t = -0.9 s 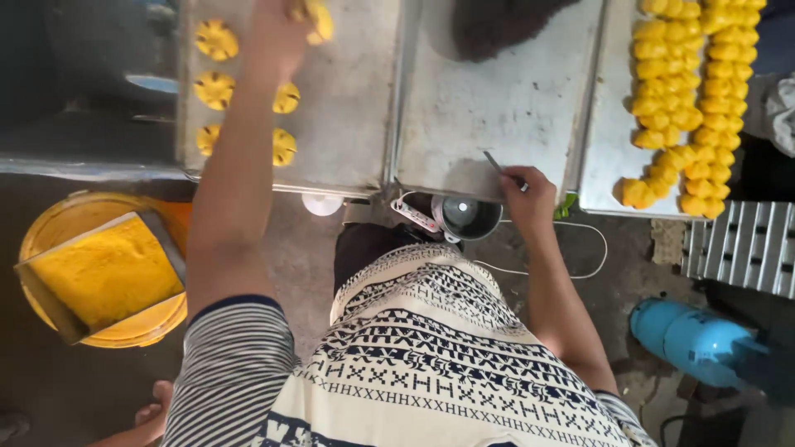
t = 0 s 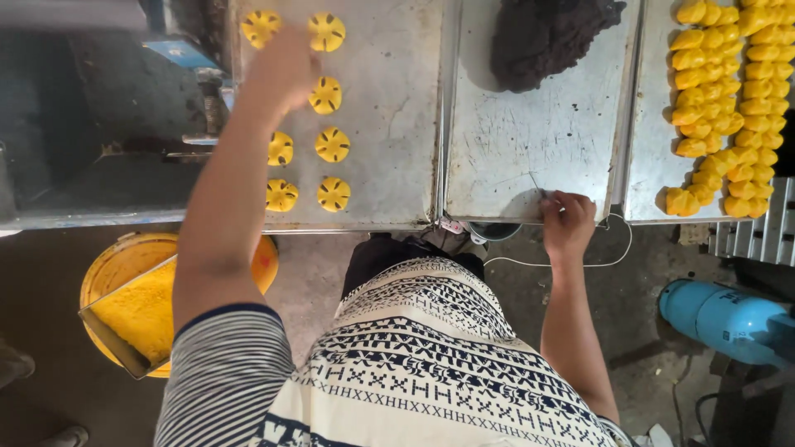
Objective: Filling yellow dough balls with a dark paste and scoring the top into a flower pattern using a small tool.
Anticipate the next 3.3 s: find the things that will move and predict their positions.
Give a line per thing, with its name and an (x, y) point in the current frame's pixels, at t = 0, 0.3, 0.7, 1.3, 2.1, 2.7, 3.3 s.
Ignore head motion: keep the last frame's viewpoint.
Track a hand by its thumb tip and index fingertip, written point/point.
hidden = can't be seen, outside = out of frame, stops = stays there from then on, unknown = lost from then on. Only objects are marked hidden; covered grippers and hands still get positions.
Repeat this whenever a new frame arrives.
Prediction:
flower-scored yellow bun: (325, 31) (325, 31) (319, 8) (348, 11) stops
flower-scored yellow bun: (324, 94) (335, 88) (339, 75) stops
plain yellow dough ball: (689, 147) (689, 147) (689, 147) (689, 147) (689, 147) (698, 133) (580, 217)
left hand: (304, 61)/(305, 54) (329, 86)/(337, 70) (305, 11)/outside (357, 2)/outside (636, 197)/(654, 170) (695, 143)/(699, 134) (577, 198)/(582, 182)
right hand: (548, 203)/(553, 197) (550, 207)/(556, 199) (561, 220)/(566, 215) (569, 253)/(576, 243) (573, 344)/(566, 342) (569, 339)/(571, 336) (583, 219)/(591, 212)

